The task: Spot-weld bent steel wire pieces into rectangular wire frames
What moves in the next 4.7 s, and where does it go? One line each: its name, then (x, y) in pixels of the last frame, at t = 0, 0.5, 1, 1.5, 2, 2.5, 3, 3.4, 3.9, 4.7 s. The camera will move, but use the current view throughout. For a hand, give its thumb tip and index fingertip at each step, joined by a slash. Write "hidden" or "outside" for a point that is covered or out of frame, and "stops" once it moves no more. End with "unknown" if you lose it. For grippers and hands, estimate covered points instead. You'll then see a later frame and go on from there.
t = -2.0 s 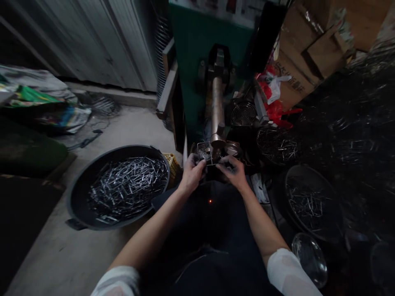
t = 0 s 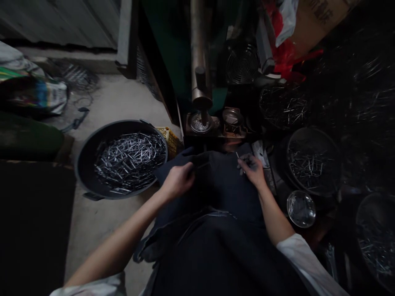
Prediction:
bent steel wire frame: (200, 169) (203, 153) (199, 142) (198, 139) (194, 123) (193, 115) hidden hidden hidden hidden
bent steel wire frame: hidden hidden hidden hidden hidden hidden hidden hidden (193, 171) (197, 147)
few short straight steel rods: (238, 159) (221, 165) hidden hidden hidden hidden hidden (237, 153) (236, 152) (217, 143)
left hand: (193, 175)/(195, 174) (203, 162)/(199, 163) (200, 154)/(196, 156) (199, 147)/(195, 150) (196, 131)/(190, 134) (195, 119)/(190, 121) (124, 147)/(126, 152) (216, 184)/(218, 184) (185, 179)/(188, 180) (196, 155)/(193, 154)
right hand: (238, 160)/(239, 162) (210, 169)/(206, 155) (209, 162)/(202, 148) (208, 156)/(202, 142) (210, 136)/(211, 136) (210, 125)/(209, 126) (239, 157)/(241, 155) (235, 157)/(238, 152) (235, 157)/(237, 156) (216, 161)/(212, 145)

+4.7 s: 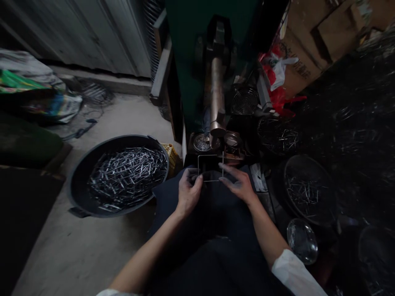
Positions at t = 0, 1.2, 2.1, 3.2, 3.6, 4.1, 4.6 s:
bent steel wire frame: (205, 167) (205, 160) (206, 145) (116, 164) hidden hidden hidden
left hand: (204, 174)/(200, 173) (207, 169)/(203, 169) (206, 148)/(202, 148) (144, 161)/(144, 164) (195, 204)/(194, 203) (207, 222)/(204, 221) (206, 219)/(203, 218)
right hand: (221, 181)/(219, 166) (212, 178)/(210, 163) (219, 155)/(219, 153) (223, 181)/(224, 180) (219, 185)/(221, 181) (219, 192)/(220, 184) (213, 192)/(210, 192)

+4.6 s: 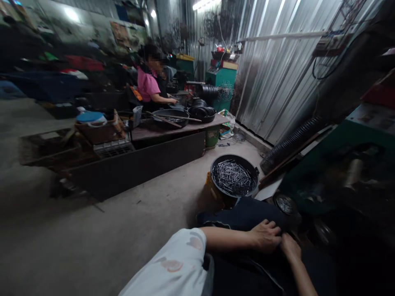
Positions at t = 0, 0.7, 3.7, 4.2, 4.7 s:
left hand: (276, 244)/(273, 240) (283, 255)/(281, 252) unknown

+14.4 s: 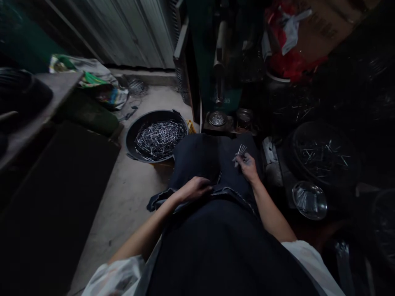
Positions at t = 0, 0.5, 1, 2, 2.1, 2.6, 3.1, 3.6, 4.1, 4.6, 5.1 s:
bent steel wire frame: hidden hidden hidden (197, 136) (205, 127) (208, 110) (210, 107) (212, 109) (212, 106) (210, 101) (210, 101)
bunch of short straight steel rods: (241, 153) (239, 157) (233, 160) (253, 146) (253, 142) (226, 121) (225, 120) (227, 121) (226, 118) (226, 113) (226, 113)
left hand: (212, 188)/(208, 191) (202, 189)/(203, 192) (194, 185)/(196, 185) (197, 142)/(194, 146) (206, 131)/(203, 136) (208, 117)/(206, 118) (210, 112)/(209, 114) (212, 114)/(210, 115) (212, 111)/(211, 112) (209, 106)/(209, 108) (209, 105)/(209, 106)
right hand: (236, 156)/(236, 156) (235, 162)/(235, 162) (230, 165)/(232, 165) (249, 151)/(251, 154) (248, 145)/(250, 148) (215, 123)/(212, 113) (216, 121)/(213, 113) (217, 122)/(215, 114) (217, 119)/(215, 112) (217, 116)/(215, 108) (216, 115)/(214, 108)

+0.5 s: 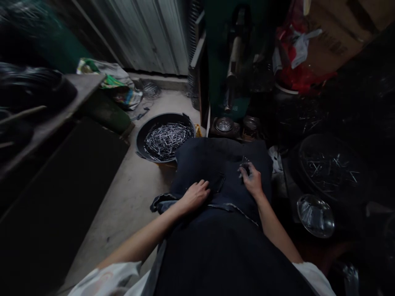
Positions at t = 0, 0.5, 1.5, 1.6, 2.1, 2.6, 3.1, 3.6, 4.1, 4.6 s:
bent steel wire frame: hidden hidden (205, 140) (214, 132) (218, 117) (220, 114) (222, 116) (222, 113) (221, 109) (221, 109)
bunch of short straight steel rods: (245, 164) (239, 166) (260, 154) (260, 151) (235, 128) (234, 127) (236, 128) (235, 126) (235, 121) (235, 120)
left hand: (205, 193)/(206, 196) (199, 188)/(200, 188) (206, 146)/(202, 150) (215, 137)/(211, 140) (217, 123)/(215, 124) (220, 119)/(219, 120) (222, 120)/(220, 121) (222, 118)/(220, 119) (220, 113)/(219, 115) (220, 112)/(219, 113)
right hand: (240, 168)/(241, 169) (236, 171)/(237, 171) (256, 159)/(257, 162) (255, 152)/(256, 156) (224, 130)/(222, 120) (225, 128)/(223, 120) (226, 128)/(224, 121) (226, 126)/(225, 119) (226, 123)/(225, 115) (225, 122)/(224, 115)

